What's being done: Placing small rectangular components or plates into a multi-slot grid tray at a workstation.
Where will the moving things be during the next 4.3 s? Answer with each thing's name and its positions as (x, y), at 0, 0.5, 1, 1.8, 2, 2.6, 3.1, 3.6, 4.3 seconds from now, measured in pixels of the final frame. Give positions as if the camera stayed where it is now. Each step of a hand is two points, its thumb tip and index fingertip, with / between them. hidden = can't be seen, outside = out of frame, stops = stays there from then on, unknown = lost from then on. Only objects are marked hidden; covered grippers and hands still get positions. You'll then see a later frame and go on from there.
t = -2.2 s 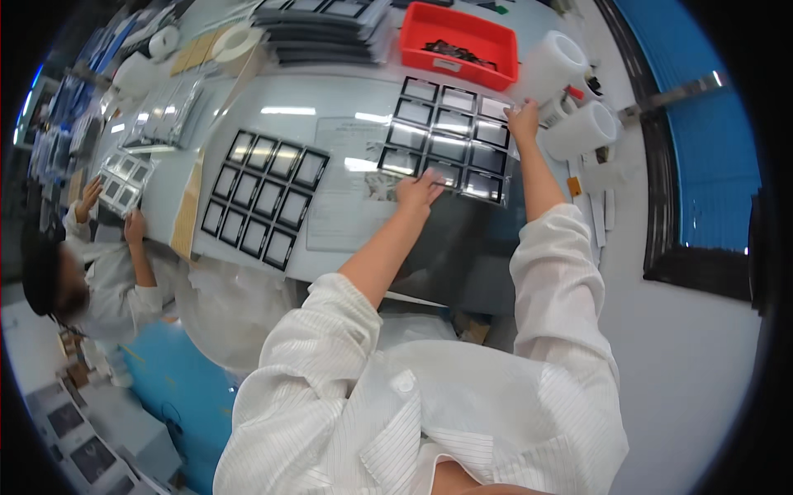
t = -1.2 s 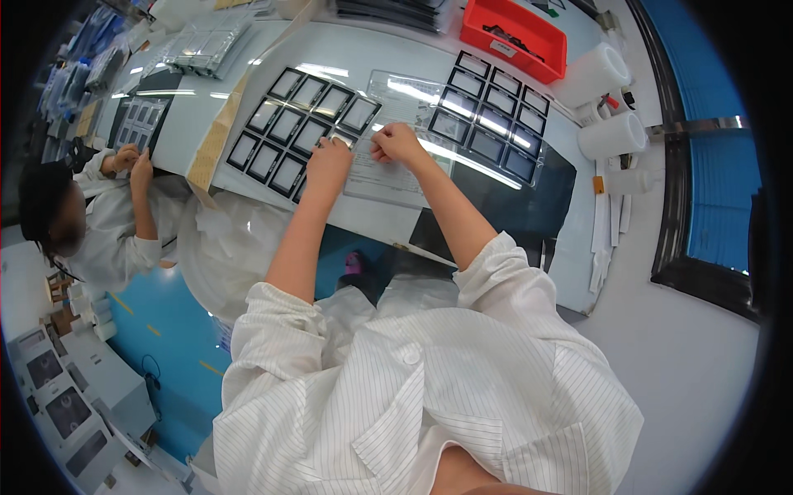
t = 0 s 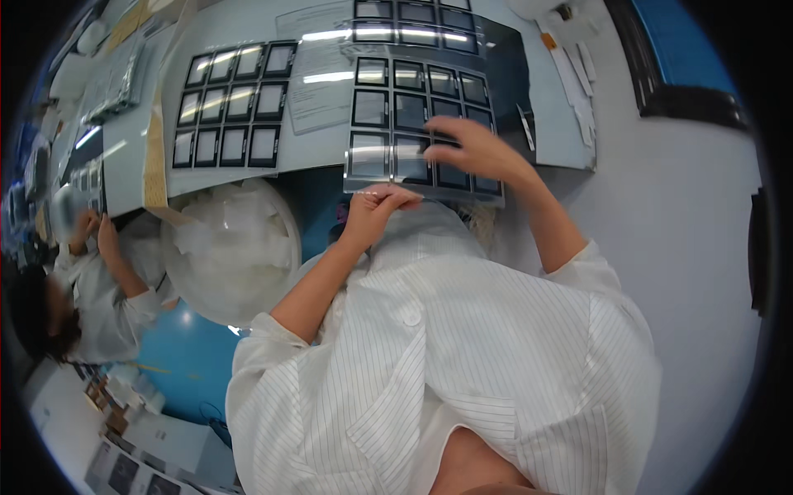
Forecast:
clear sheet with black frames: (419, 127) (436, 114) (439, 143) (435, 149) (438, 146) (442, 143) (453, 138) (450, 143) (442, 153)
clear plastic trim strip: hidden hidden hidden hidden hidden hidden hidden (429, 184) (449, 170)
left hand: (402, 192)/(414, 194) (427, 169)/(433, 167) (386, 171)/(395, 155) (403, 174)/(411, 168) (403, 168)/(410, 166) (412, 159)/(415, 159) (421, 149)/(422, 148) (412, 172)/(412, 167) (412, 148)/(418, 145)
right hand: (435, 155)/(442, 120) (441, 145)/(436, 116) (453, 175)/(435, 130) (459, 170)/(427, 135) (461, 182)/(436, 154) (445, 169)/(439, 131) (442, 150)/(436, 128) (443, 153)/(438, 145) (467, 155)/(447, 131)

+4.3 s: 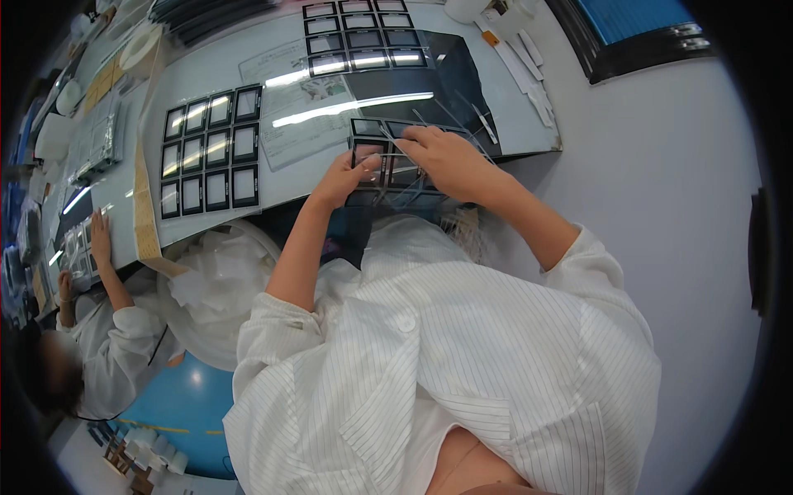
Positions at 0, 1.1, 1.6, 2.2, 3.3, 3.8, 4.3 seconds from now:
clear sheet with black frames: (406, 161) (417, 201) (411, 188) (396, 199) (397, 140) (465, 86) (394, 48)
clear plastic trim strip: (415, 173) (468, 135) (477, 118) (571, 220) hidden hidden hidden
left hand: (378, 164)/(384, 160) (365, 185)/(377, 172) (339, 203)/(355, 185) (303, 182)/(316, 168) (269, 123)/(282, 95) (319, 164)/(338, 106) (295, 98)/(305, 94)
right hand: (428, 156)/(405, 139) (429, 167)/(441, 145) (480, 125)/(472, 128) (570, 207)/(565, 213) (438, 296)/(441, 288) (479, 148)/(454, 121) (453, 37)/(450, 29)

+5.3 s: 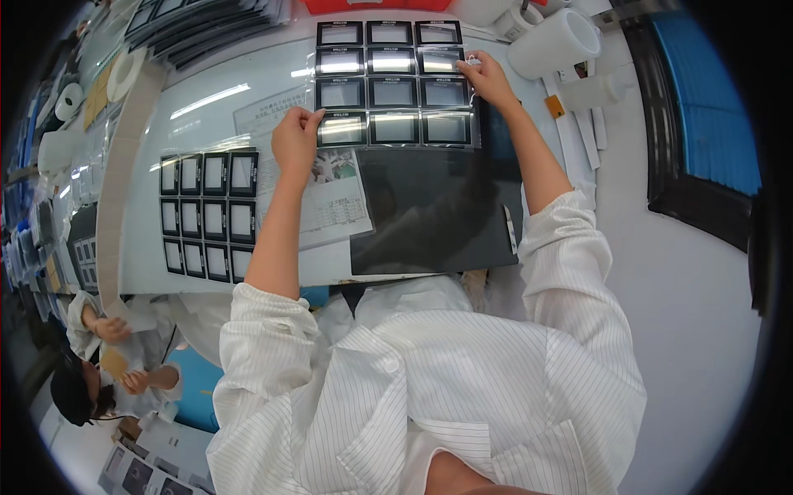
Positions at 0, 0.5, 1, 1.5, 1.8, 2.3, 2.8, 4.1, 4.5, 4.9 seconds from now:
clear sheet with black frames: (208, 214) (208, 214) (208, 214) (208, 214) (208, 214) (197, 226) (328, 250) (394, 317) (392, 313) (362, 346)
clear plastic trim strip: hidden hidden hidden hidden hidden hidden hidden (484, 326) (418, 340) hidden
left hand: (319, 113)/(310, 123) (318, 118)/(305, 130) (321, 119)/(306, 127) (324, 121)/(307, 123) (278, 166)/(255, 155) (254, 194)/(241, 178) (322, 323)/(323, 318) (358, 296)/(367, 265) (360, 295)/(365, 283) (304, 333)/(310, 326)
right hand: (455, 64)/(461, 61) (453, 67)/(460, 66) (458, 67)/(469, 71) (464, 69)/(479, 62) (378, 137)/(379, 124) (255, 173)/(259, 174) (428, 183)/(425, 168) (393, 319)/(387, 282) (397, 348)/(380, 307) (622, 351)/(612, 314)

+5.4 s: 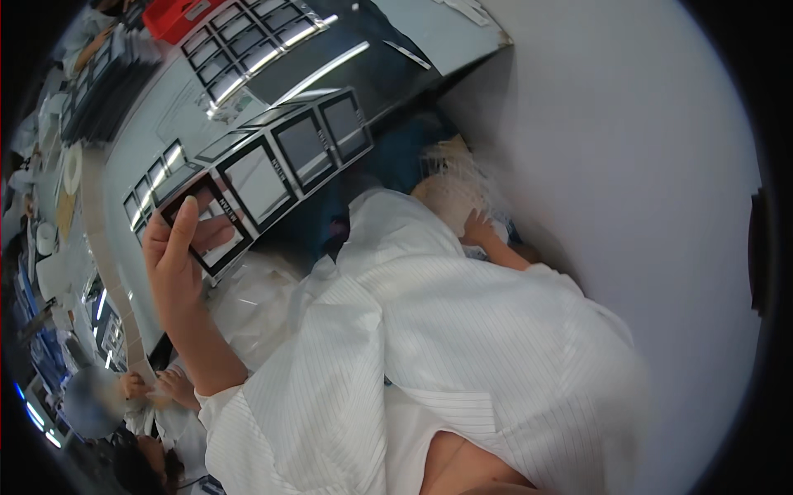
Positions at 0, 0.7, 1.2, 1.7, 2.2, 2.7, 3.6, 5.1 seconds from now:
clear sheet with black frames: (266, 173) (269, 63) (242, 36) (241, 44) (242, 42) (243, 40) (241, 42) (332, 162)
left hand: (185, 205)/(200, 186) (226, 164)/(238, 152) (206, 96)/(208, 106) (210, 98)/(209, 113) (209, 101)/(206, 114) (210, 100)/(197, 105) (214, 105)/(207, 103) (295, 209)/(310, 214)
right hand: (454, 228)/(470, 202) (339, 4)/(331, 1) (275, 1)/outside (274, 10)/outside (284, 8)/outside (307, 8)/outside (304, 18)/(315, 26) (398, 57)/(405, 55)

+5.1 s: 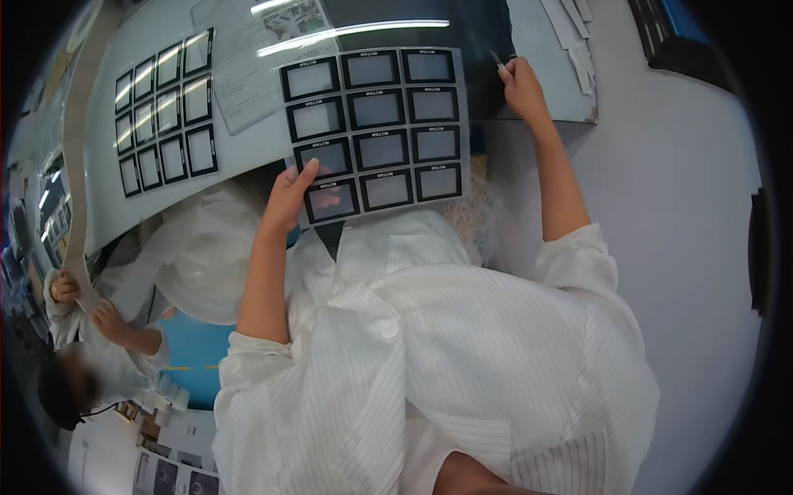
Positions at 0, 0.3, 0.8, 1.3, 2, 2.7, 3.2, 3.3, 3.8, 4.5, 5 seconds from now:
clear sheet with black frames: (377, 129) (374, 135) (367, 133) (363, 135) (367, 135) (368, 160) (382, 154) (372, 112) (372, 94) hidden hidden
small metal blade: (499, 63) (333, 122) (296, 152) (334, 141) (384, 130) (537, 80) (537, 58) stops
left hand: (314, 162)/(325, 171) (309, 162)/(325, 167) (312, 161)/(328, 165) (309, 160)/(327, 162) (312, 163)/(330, 170) (318, 170)/(334, 180) (307, 132)/(319, 143) (285, 103)/(286, 112) (302, 112)/(276, 101) (265, 95)/(259, 100) (272, 101)/(266, 107)
right hand: (502, 65)/(509, 68) (356, 128)/(350, 115) (308, 151)/(302, 146) (308, 152)/(301, 148) (389, 134)/(384, 129) (525, 87)/(531, 81) (453, 162)/(453, 159) (455, 125)/(457, 120) (435, 77)/(458, 79) unknown

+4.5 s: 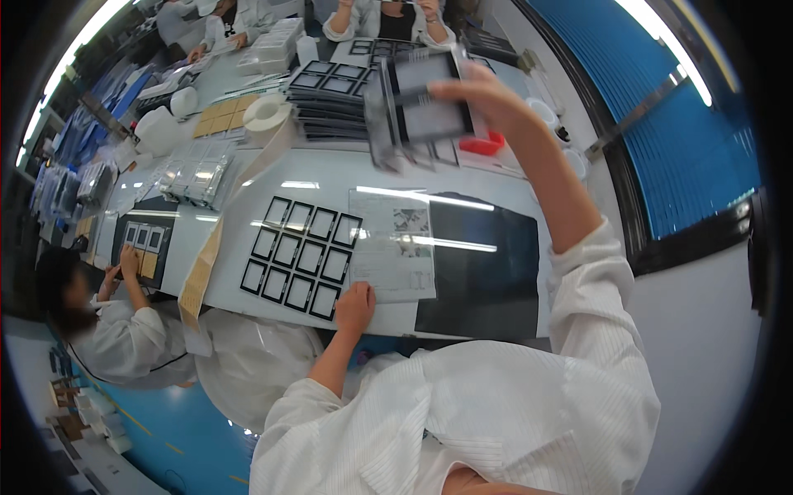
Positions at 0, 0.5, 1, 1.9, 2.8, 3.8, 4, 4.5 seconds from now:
clear sheet with black frames: (419, 105) (341, 83) hidden hidden hidden hidden hidden hidden
clear sheet with black frames: (301, 256) (301, 256) (301, 256) (393, 284) (435, 303) (432, 305) (441, 301) (436, 308)
left hand: (372, 290)/(366, 291) (375, 297)/(369, 299) (371, 292)/(367, 289) (347, 335)/(349, 333) (386, 341)/(389, 341) (388, 338)/(392, 338) (425, 348)/(428, 343) (423, 350)/(426, 338)
right hand: (434, 91)/(433, 83) (370, 76)/(376, 78) (367, 210)/(368, 206) (459, 237)/(459, 228) (412, 352)/(409, 319) (429, 325)/(434, 316) (423, 331)/(428, 319) (435, 307)/(435, 298)

